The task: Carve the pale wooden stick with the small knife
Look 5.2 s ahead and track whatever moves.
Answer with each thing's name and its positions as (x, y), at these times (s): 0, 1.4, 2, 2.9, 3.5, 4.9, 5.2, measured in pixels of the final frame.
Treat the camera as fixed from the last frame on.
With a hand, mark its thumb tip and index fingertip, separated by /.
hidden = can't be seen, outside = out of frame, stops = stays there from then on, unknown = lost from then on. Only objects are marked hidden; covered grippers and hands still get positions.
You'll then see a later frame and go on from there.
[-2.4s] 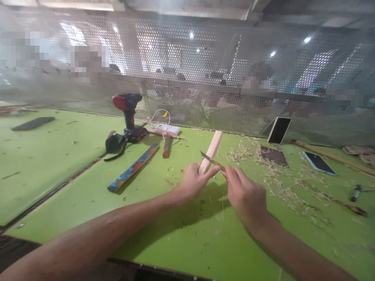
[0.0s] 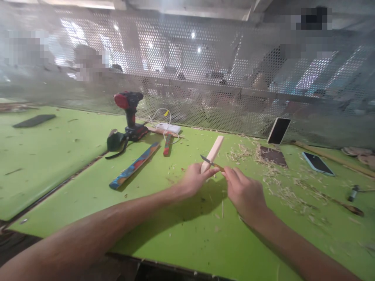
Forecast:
small carving knife: (216, 165) (217, 165) (216, 168) (216, 169) (217, 167) (217, 166) (223, 161)
left hand: (218, 168)/(212, 178) (215, 167)/(208, 175) (216, 168)/(205, 178) (217, 169)/(207, 177) (218, 168)/(207, 178) (215, 174)/(210, 174) (210, 177)/(207, 176)
right hand: (227, 172)/(220, 172) (228, 171)/(222, 169) (226, 172)/(219, 170) (226, 172)/(219, 171) (228, 172)/(219, 171) (225, 170)/(218, 169) (232, 164)/(225, 164)

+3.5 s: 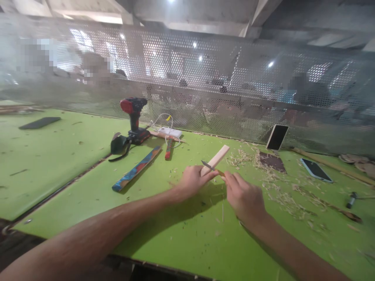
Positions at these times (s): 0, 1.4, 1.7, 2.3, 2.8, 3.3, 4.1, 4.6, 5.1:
pale wooden stick: (212, 163) (211, 161) (209, 165) (206, 169) (208, 169) (207, 168) (209, 173) (204, 169) (207, 172)
small carving knife: (217, 171) (217, 171) (223, 166) (218, 171) (222, 169) (220, 169) (252, 155) (217, 171) (217, 174)
left hand: (218, 172)/(207, 182) (215, 178)/(210, 178) (210, 181)/(207, 180) (215, 180)/(206, 180) (213, 180)/(206, 180) (210, 182)/(205, 181) (212, 187)/(206, 184) (215, 180)/(204, 179) (216, 181)/(203, 182)
right hand: (228, 177)/(220, 175) (225, 175)/(218, 173) (232, 169)/(225, 169) (225, 174)/(217, 174) (228, 173)/(221, 173) (228, 172)/(223, 174) (252, 157)/(246, 159) (222, 176)/(213, 175) (222, 176)/(217, 176)

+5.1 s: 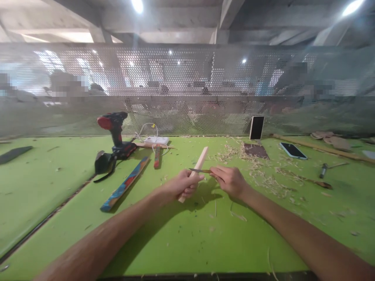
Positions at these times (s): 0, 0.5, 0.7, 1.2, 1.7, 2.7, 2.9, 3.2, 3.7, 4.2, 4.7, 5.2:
small carving knife: (206, 171) (206, 171) (207, 170) (219, 154) (209, 168) (226, 151) (211, 165) (209, 168) (222, 154) (211, 167) (233, 149) (209, 169)
left hand: (205, 178)/(193, 182) (205, 179)/(193, 182) (205, 179)/(193, 181) (207, 181)/(195, 185) (206, 178)/(194, 183) (208, 185)/(196, 185) (206, 180)/(194, 182) (207, 182)/(196, 183) (206, 182)/(196, 182) (207, 183)/(196, 183) (209, 186)/(198, 184) (205, 179)/(200, 178)
right hand: (211, 173)/(206, 173) (213, 172)/(210, 176) (213, 171)/(210, 174) (223, 159)/(216, 159) (214, 169)/(210, 172) (228, 155)/(222, 155) (217, 167)/(210, 168) (216, 169)/(211, 170) (225, 159)/(218, 159) (216, 168)/(210, 171) (232, 153)/(228, 152) (213, 171)/(208, 172)

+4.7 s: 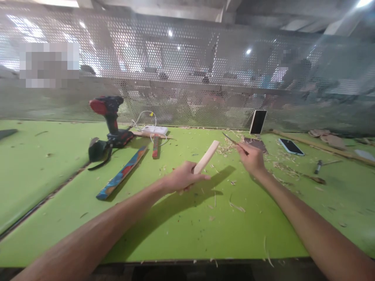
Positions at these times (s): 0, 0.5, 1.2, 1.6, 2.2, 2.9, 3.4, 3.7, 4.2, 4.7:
pale wooden stick: (202, 165) (199, 161) (203, 168) (201, 164) (202, 165) (190, 166) (187, 164) (183, 155) (183, 154) (202, 158)
small carving knife: (235, 143) (209, 161) (228, 148) (219, 152) (224, 152) (217, 160) (219, 157) (217, 155) (215, 154) (221, 150)
left hand: (209, 178)/(198, 175) (205, 171)/(200, 170) (208, 180)/(201, 177) (204, 173)/(200, 170) (200, 166)/(199, 159) (191, 154)/(197, 167) (189, 153)/(193, 159) (191, 153)/(187, 148) (194, 146)/(189, 150) (201, 163)/(200, 160)
right hand: (234, 147)/(229, 145) (214, 164)/(208, 165) (230, 150)/(225, 151) (222, 155)/(216, 153) (224, 155)/(219, 154) (219, 161)/(214, 164) (219, 160)/(215, 161) (218, 158)/(215, 159) (214, 157)/(210, 158) (219, 158)/(217, 150)

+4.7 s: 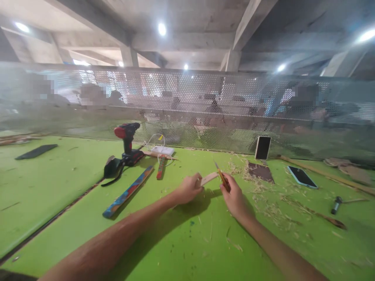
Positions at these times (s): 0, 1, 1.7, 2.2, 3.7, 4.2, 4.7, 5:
pale wooden stick: (203, 182) (210, 189) (204, 183) (204, 179) stops
small carving knife: (221, 175) (223, 171) (229, 170) (218, 177) (211, 179) (227, 167) (212, 180) (211, 180)
left hand: (202, 187)/(200, 184) (207, 194)/(204, 190) (197, 185)/(196, 190) (199, 188)/(198, 185) (203, 188)/(199, 190) stops
right hand: (219, 183)/(218, 174) (219, 172)/(219, 178) (224, 174)/(225, 179) (218, 177)/(217, 185) (214, 179)/(210, 182) (229, 169)/(224, 172) (219, 178)/(211, 182) (216, 179)/(211, 182)

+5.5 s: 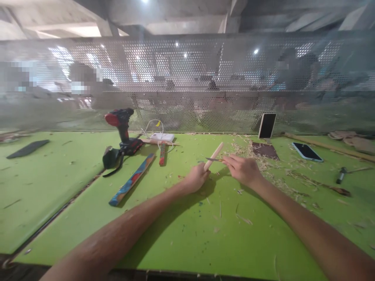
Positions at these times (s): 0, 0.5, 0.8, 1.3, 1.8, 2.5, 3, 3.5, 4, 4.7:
small carving knife: (221, 160) (249, 141) (219, 162) (237, 149) (233, 152) (227, 155) (235, 151) (219, 160) (214, 163) (222, 157)
right hand: (224, 160)/(218, 163) (250, 144)/(244, 142) (224, 162)/(217, 164) (242, 150)/(234, 148) (237, 154)/(229, 153) (231, 157)/(222, 156) (239, 152)/(232, 152) (225, 161)/(216, 161) (220, 164)/(215, 163) (229, 157)/(224, 157)

